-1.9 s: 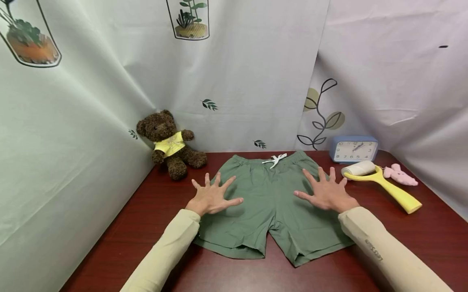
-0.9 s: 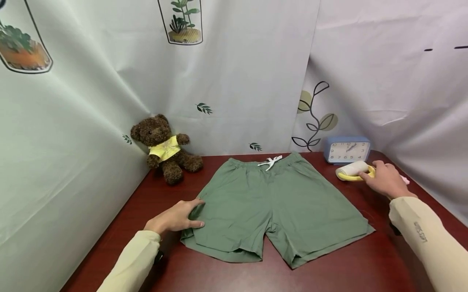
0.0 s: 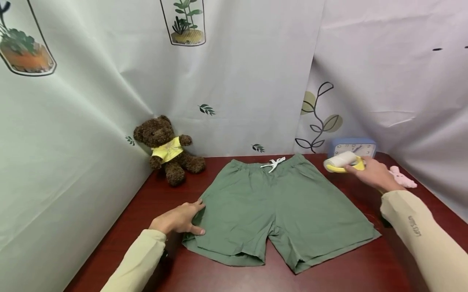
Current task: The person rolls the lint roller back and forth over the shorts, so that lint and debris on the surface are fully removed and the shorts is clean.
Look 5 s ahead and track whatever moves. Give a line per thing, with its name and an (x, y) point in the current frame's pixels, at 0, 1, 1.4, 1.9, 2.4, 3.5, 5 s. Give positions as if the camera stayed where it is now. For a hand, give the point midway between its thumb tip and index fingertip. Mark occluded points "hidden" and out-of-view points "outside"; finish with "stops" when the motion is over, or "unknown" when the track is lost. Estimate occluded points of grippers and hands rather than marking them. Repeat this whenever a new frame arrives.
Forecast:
yellow lint roller: (358, 165) (252, 166) (241, 170) (249, 171) (277, 168) (338, 169) (239, 179)
right hand: (353, 164) (245, 168) (234, 171) (242, 170) (270, 169) (332, 168) (231, 179)

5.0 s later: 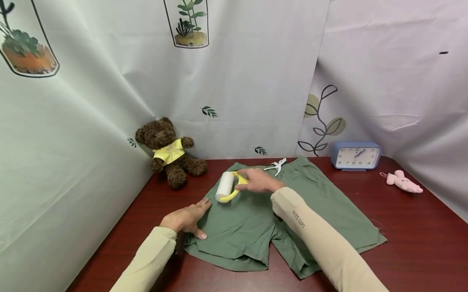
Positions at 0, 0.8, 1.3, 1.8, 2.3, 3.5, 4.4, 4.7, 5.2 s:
yellow lint roller: (242, 182) (241, 185) (255, 185) (287, 183) (319, 183) (364, 188) (356, 169) (320, 173) (256, 188)
right hand: (233, 181) (231, 185) (245, 185) (278, 183) (310, 183) (357, 188) (345, 171) (309, 173) (245, 188)

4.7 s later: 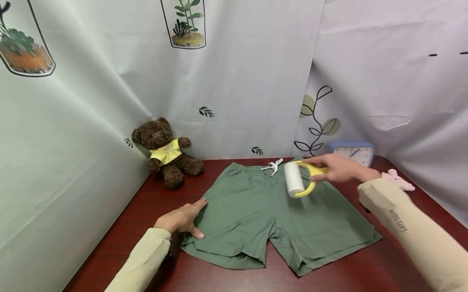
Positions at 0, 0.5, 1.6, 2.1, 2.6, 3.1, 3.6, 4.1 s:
yellow lint roller: (315, 172) (253, 188) (243, 194) (263, 193) (288, 192) (314, 191) (342, 190) (360, 190)
right hand: (304, 172) (243, 187) (232, 194) (253, 193) (279, 191) (306, 191) (333, 190) (352, 189)

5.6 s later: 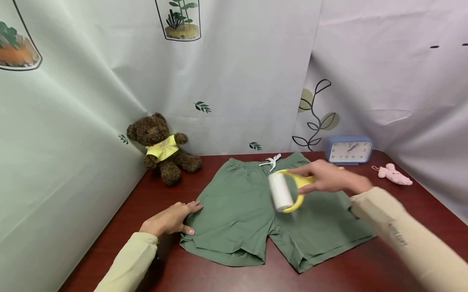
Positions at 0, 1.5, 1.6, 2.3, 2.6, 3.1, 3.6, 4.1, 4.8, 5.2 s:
yellow lint roller: (302, 182) (239, 212) (244, 211) (296, 206) (318, 204) (363, 206) (395, 206) (392, 202) (265, 213) (226, 229)
right hand: (291, 185) (226, 212) (232, 211) (285, 205) (308, 203) (352, 203) (383, 205) (379, 200) (252, 214) (212, 233)

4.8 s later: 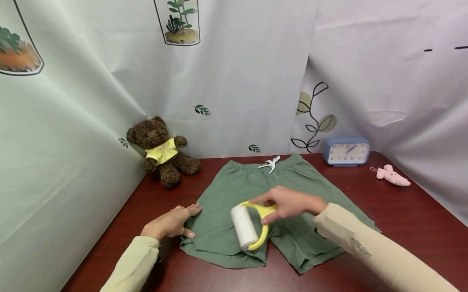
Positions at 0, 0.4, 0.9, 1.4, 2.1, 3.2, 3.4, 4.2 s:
yellow lint roller: (265, 214) (226, 231) (234, 233) (253, 229) (290, 226) (347, 225) (362, 225) (413, 226)
right hand: (252, 215) (212, 234) (218, 236) (239, 232) (276, 227) (336, 224) (350, 224) (401, 223)

